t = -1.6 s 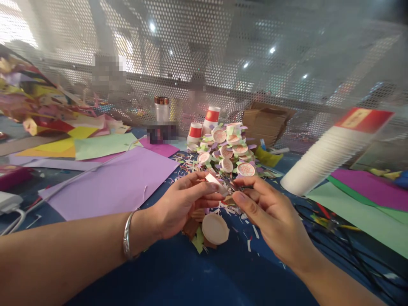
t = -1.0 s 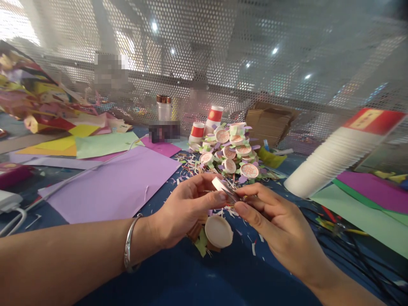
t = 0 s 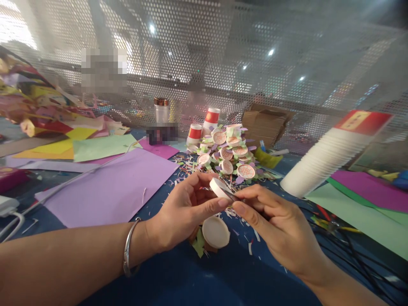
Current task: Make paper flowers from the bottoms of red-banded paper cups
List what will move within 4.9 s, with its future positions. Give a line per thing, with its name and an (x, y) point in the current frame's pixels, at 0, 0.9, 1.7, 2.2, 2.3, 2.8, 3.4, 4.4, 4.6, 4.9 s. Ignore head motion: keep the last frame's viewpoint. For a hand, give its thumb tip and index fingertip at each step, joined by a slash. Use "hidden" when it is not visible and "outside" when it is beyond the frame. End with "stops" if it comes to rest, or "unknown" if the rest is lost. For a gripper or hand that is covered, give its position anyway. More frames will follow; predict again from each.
white paper cup bottom: (221, 190) (222, 186) (223, 187) (203, 172) (205, 175) (217, 186) (224, 187) (218, 185) stops
small dark red scissors: (235, 198) (236, 197) (247, 195) (235, 189) (234, 189) (233, 187) (235, 191) (234, 198) stops
left hand: (232, 200)/(220, 183) (225, 190)/(226, 180) (229, 199)/(222, 179) (215, 182)/(205, 163) (216, 185)/(207, 163) (227, 206)/(226, 170) (218, 183)/(231, 167) (222, 199)/(235, 171) (216, 199)/(236, 171) (211, 202)/(237, 173)
right hand: (232, 204)/(232, 206) (234, 204)/(236, 209) (250, 191)/(248, 198) (236, 190)/(237, 195) (236, 190)/(236, 195) (233, 191)/(235, 201) (234, 193)/(238, 206) (238, 199)/(241, 217) (236, 200)/(242, 219) (236, 202)/(245, 222)

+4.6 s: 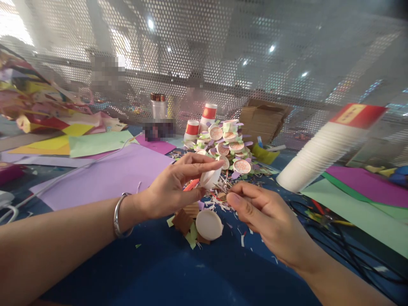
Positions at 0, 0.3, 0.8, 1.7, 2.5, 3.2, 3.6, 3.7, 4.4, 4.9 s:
white paper cup bottom: (210, 178) (210, 180) (211, 178) (212, 181) (211, 184) (214, 205) (221, 214) (220, 215) (213, 214) (214, 214)
small dark red scissors: (226, 191) (226, 192) (226, 192) (230, 193) (231, 190) (238, 193) (241, 195) (242, 197) (235, 196) (235, 193)
left hand: (209, 192)/(228, 164) (203, 195)/(228, 165) (218, 192)/(221, 167) (213, 197)/(221, 170) (211, 200)/(226, 171) (225, 191)/(223, 208) (235, 212)/(231, 212) (232, 209)/(228, 215) (224, 202)/(218, 218) (220, 206)/(212, 219)
right hand: (227, 192)/(233, 211) (227, 194)/(236, 214) (226, 193)/(235, 214) (233, 189)/(239, 210) (234, 189)/(245, 213) (222, 200)/(227, 199) (226, 197)/(229, 202) (226, 198)/(228, 203) (221, 200)/(224, 206) (221, 200)/(224, 206)

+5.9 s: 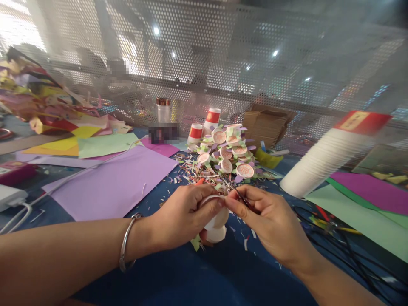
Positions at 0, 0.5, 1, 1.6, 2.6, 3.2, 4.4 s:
white paper cup bottom: (215, 212) (216, 210) (214, 217) (218, 216) (217, 192) (220, 195) (219, 200)
small dark red scissors: (237, 194) (244, 189) (234, 192) (238, 188) (246, 194) (238, 192) (242, 195)
left hand: (226, 200)/(218, 217) (231, 199)/(219, 215) (238, 218)/(219, 225) (238, 212)/(223, 222) (223, 188)/(227, 196) (225, 191)/(231, 200) (226, 196)/(231, 209)
right hand: (221, 205)/(227, 207) (229, 195)/(233, 207) (226, 200)/(226, 206) (225, 197)/(228, 205) (245, 185)/(237, 195) (234, 195)/(238, 208) (235, 198)/(244, 213)

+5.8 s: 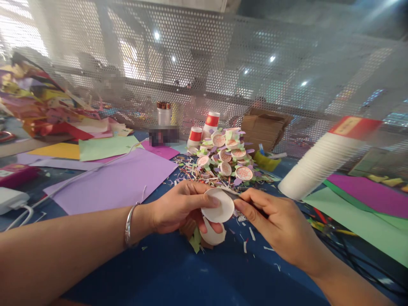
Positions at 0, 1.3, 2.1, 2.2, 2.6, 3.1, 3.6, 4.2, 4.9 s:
white paper cup bottom: (217, 206) (212, 193) (223, 198) (224, 198) (221, 196) (216, 194) (213, 189) (213, 190) (204, 170)
small dark red scissors: (238, 195) (241, 194) (243, 194) (244, 194) (243, 188) (237, 201) (229, 201) (229, 200) (226, 208)
left hand: (225, 202)/(233, 212) (219, 197)/(219, 183) (227, 214)/(225, 182) (229, 214)/(226, 184) (227, 213)/(225, 189) (225, 217)/(219, 185) (216, 203)/(222, 179) (217, 203)/(224, 180) (213, 178)/(207, 167)
right hand: (234, 201)/(244, 219) (239, 186)/(244, 203) (231, 191)/(231, 198) (232, 190)/(232, 198) (236, 187)/(234, 197) (241, 190)/(233, 201) (226, 203)/(231, 220) (228, 201)/(230, 220) (218, 214)/(224, 218)

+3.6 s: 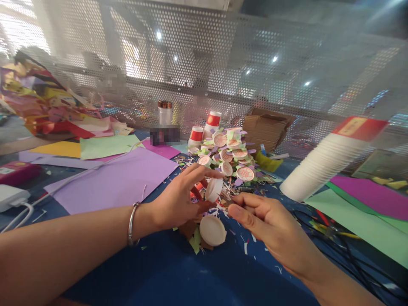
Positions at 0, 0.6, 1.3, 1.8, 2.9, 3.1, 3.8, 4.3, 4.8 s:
white paper cup bottom: (214, 190) (213, 190) (204, 169) (205, 174) (223, 191) (229, 201) (221, 194) (202, 169) (203, 170)
small dark red scissors: (230, 201) (230, 200) (225, 209) (230, 218) (237, 197) (241, 200) (232, 205) (217, 188) (217, 188)
white paper cup bottom: (212, 230) (212, 230) (212, 230) (220, 238) stops
left hand: (217, 203)/(223, 179) (217, 203)/(225, 180) (213, 178)/(207, 167) (208, 182)/(206, 171) (239, 197)/(230, 193) (243, 209)/(235, 204) (234, 196)/(226, 200) (211, 172)/(208, 177) (212, 172)/(209, 177)
right hand: (226, 204)/(231, 221) (229, 201)/(231, 221) (218, 214)/(224, 219) (219, 220)/(224, 225) (225, 194)/(227, 193) (222, 200)/(227, 195) (217, 208)/(215, 193) (242, 180)/(244, 175) (244, 176)/(246, 167)

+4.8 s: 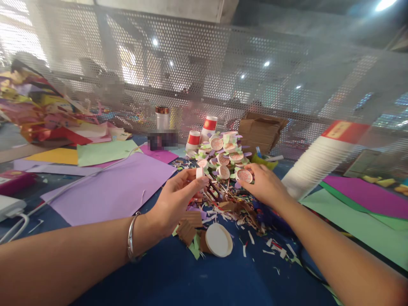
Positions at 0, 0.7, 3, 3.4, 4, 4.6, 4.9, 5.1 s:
white paper cup bottom: (201, 174) (202, 172) (214, 183) (218, 189) (218, 192) (212, 188) (212, 184) (213, 183)
small dark red scissors: (211, 190) (211, 190) (211, 190) (211, 190) (243, 190) (242, 184) (240, 186) (238, 195)
bunch of green-petaled paper flowers: (230, 142) (227, 134) hidden hidden hidden hidden hidden hidden
left hand: (210, 176)/(208, 181) (210, 175)/(208, 179) (221, 181)/(218, 188) (227, 194)/(225, 195) (224, 195)/(226, 190) (219, 206)/(219, 180) (219, 199)/(215, 175) (219, 196)/(217, 174)
right hand: (241, 179)/(243, 170) (220, 140)/(227, 131) unknown

